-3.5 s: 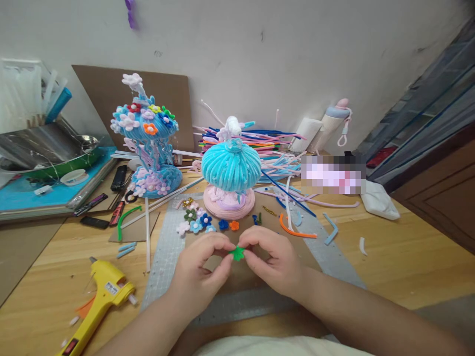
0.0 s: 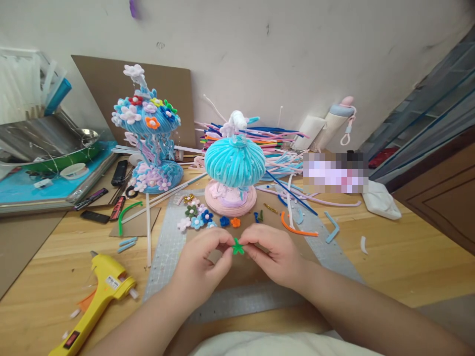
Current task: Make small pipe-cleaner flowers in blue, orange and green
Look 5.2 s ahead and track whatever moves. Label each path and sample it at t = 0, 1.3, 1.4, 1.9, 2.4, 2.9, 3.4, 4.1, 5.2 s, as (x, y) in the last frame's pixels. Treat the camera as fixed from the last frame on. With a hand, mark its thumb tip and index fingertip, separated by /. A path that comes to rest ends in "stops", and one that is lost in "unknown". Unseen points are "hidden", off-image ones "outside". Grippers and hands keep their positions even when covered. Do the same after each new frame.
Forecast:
small green pipe-cleaner flower: (237, 247) (233, 250) (235, 253) (234, 252) (237, 251) (236, 247) (234, 239) (233, 234) (233, 241)
left hand: (228, 248)/(236, 250) (243, 257)/(235, 265) (243, 260)/(235, 265) (239, 257)/(238, 260) (243, 252)/(239, 254) (243, 247)/(237, 249) (242, 242)/(235, 243) (239, 238)/(235, 238) (239, 243)/(234, 246)
right hand: (246, 246)/(240, 252) (243, 259)/(244, 263) (244, 261)/(246, 268) (242, 254)/(244, 257) (244, 251)/(239, 252) (244, 247)/(244, 254) (241, 246)/(241, 256) (238, 240)/(238, 238) (239, 244)/(241, 247)

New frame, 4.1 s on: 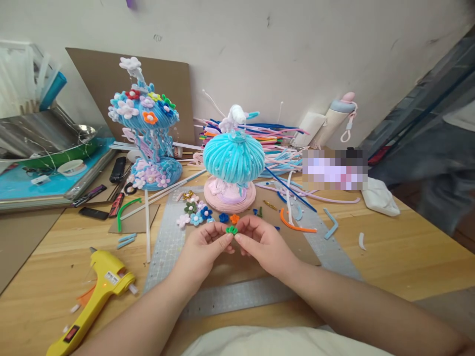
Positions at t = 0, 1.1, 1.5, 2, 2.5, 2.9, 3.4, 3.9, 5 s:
small green pipe-cleaner flower: (232, 230) (232, 237) (232, 240) (230, 237) (233, 238) (232, 240) stops
left hand: (238, 233)/(233, 235) (238, 239)/(233, 242) (239, 245)/(236, 247) (241, 243)/(235, 244) (237, 241)/(233, 243) (240, 245)/(235, 248) (240, 243)/(234, 247) (239, 246)/(235, 252) (240, 240)/(234, 241)
right hand: (237, 236)/(237, 234) (238, 240)/(240, 243) (238, 241)/(236, 242) (240, 242)/(239, 246) (240, 243)/(242, 247) (238, 246)/(238, 244) (240, 245)/(238, 250) (241, 248)/(244, 248) (233, 241)/(236, 249)

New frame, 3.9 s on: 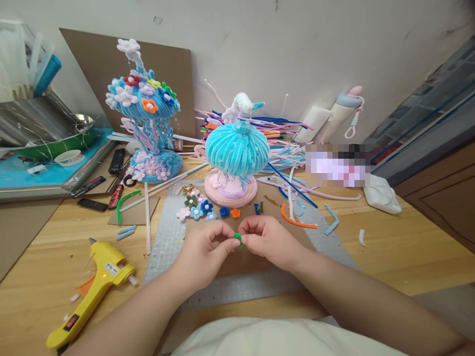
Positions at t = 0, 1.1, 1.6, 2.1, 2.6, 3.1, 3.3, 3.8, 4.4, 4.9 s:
left hand: (240, 240)/(236, 245) (241, 234)/(235, 234) (237, 230)/(232, 230) (239, 233)/(233, 233) (241, 236)/(234, 239) (240, 233)/(236, 237) (239, 230)/(234, 230) (237, 232)/(235, 233) (239, 236)/(233, 242) (239, 235)/(234, 242)
right hand: (242, 242)/(245, 242) (234, 235)/(237, 243) (236, 223)/(239, 234) (235, 235)/(238, 238) (239, 241)/(240, 247) (238, 235)/(242, 236) (236, 229)/(241, 232) (238, 234)/(232, 232) (241, 240)/(239, 241) (242, 240)/(239, 240)

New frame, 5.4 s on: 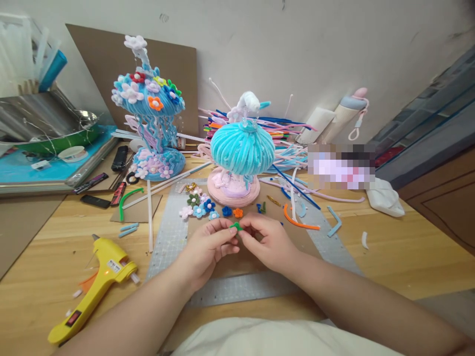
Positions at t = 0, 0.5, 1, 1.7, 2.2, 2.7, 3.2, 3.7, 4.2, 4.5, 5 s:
small green pipe-cleaner flower: (237, 228) (239, 232) (236, 230) (239, 237) (239, 231) (238, 232) (240, 243) (236, 234) (239, 237) (239, 235) (236, 229)
left hand: (239, 229)/(236, 229) (244, 228)/(238, 229) (238, 228)/(234, 228) (243, 235)/(241, 237) (240, 232)/(236, 230) (247, 234)/(238, 235) (243, 243)/(241, 242) (237, 235)/(235, 231) (243, 236)/(237, 237) (243, 235)/(235, 234) (243, 232)/(239, 230)
right hand: (242, 234)/(239, 237) (242, 235)/(248, 240) (241, 234)/(235, 230) (247, 241)/(244, 242) (243, 228)/(240, 229) (239, 240)/(243, 246) (243, 243)/(248, 246) (244, 240)/(239, 240) (246, 239)/(244, 243) (246, 238)/(242, 239) (241, 235)/(240, 241)

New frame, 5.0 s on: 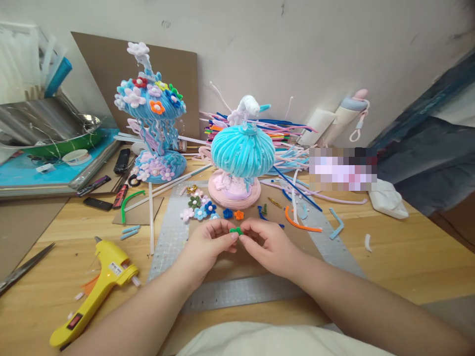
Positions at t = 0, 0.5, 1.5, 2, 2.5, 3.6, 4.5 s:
left hand: (244, 235)/(240, 232) (244, 236)/(238, 235) (238, 234)/(234, 231) (242, 236)/(235, 237) (238, 232)/(228, 230) (239, 228)/(233, 229) (241, 236)/(236, 234)
right hand: (241, 237)/(241, 244) (244, 240)/(245, 252) (244, 238)/(237, 238) (245, 242)/(242, 243) (242, 235)/(240, 231) (239, 234)/(237, 232) (243, 241)/(241, 242)

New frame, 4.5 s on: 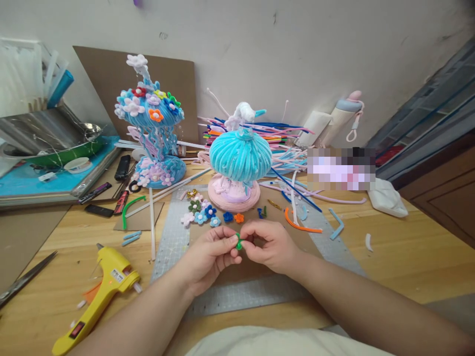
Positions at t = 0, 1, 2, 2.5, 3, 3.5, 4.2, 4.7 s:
small green pipe-cleaner flower: (239, 242) (238, 248) (235, 238) (238, 242) (235, 231) (238, 230) (239, 230) (237, 234)
left hand: (241, 239)/(237, 238) (246, 238)/(238, 241) (235, 229)/(230, 232) (241, 234)/(236, 238) (234, 229)/(229, 229) (238, 231)/(233, 233) (242, 233)/(237, 234) (242, 239)/(232, 240)
right hand: (243, 244)/(241, 245) (242, 243)/(244, 254) (241, 240)/(235, 237) (242, 241)/(240, 246) (239, 236)/(238, 233) (237, 233)/(239, 236) (237, 232)/(241, 238) (237, 236)/(238, 238)

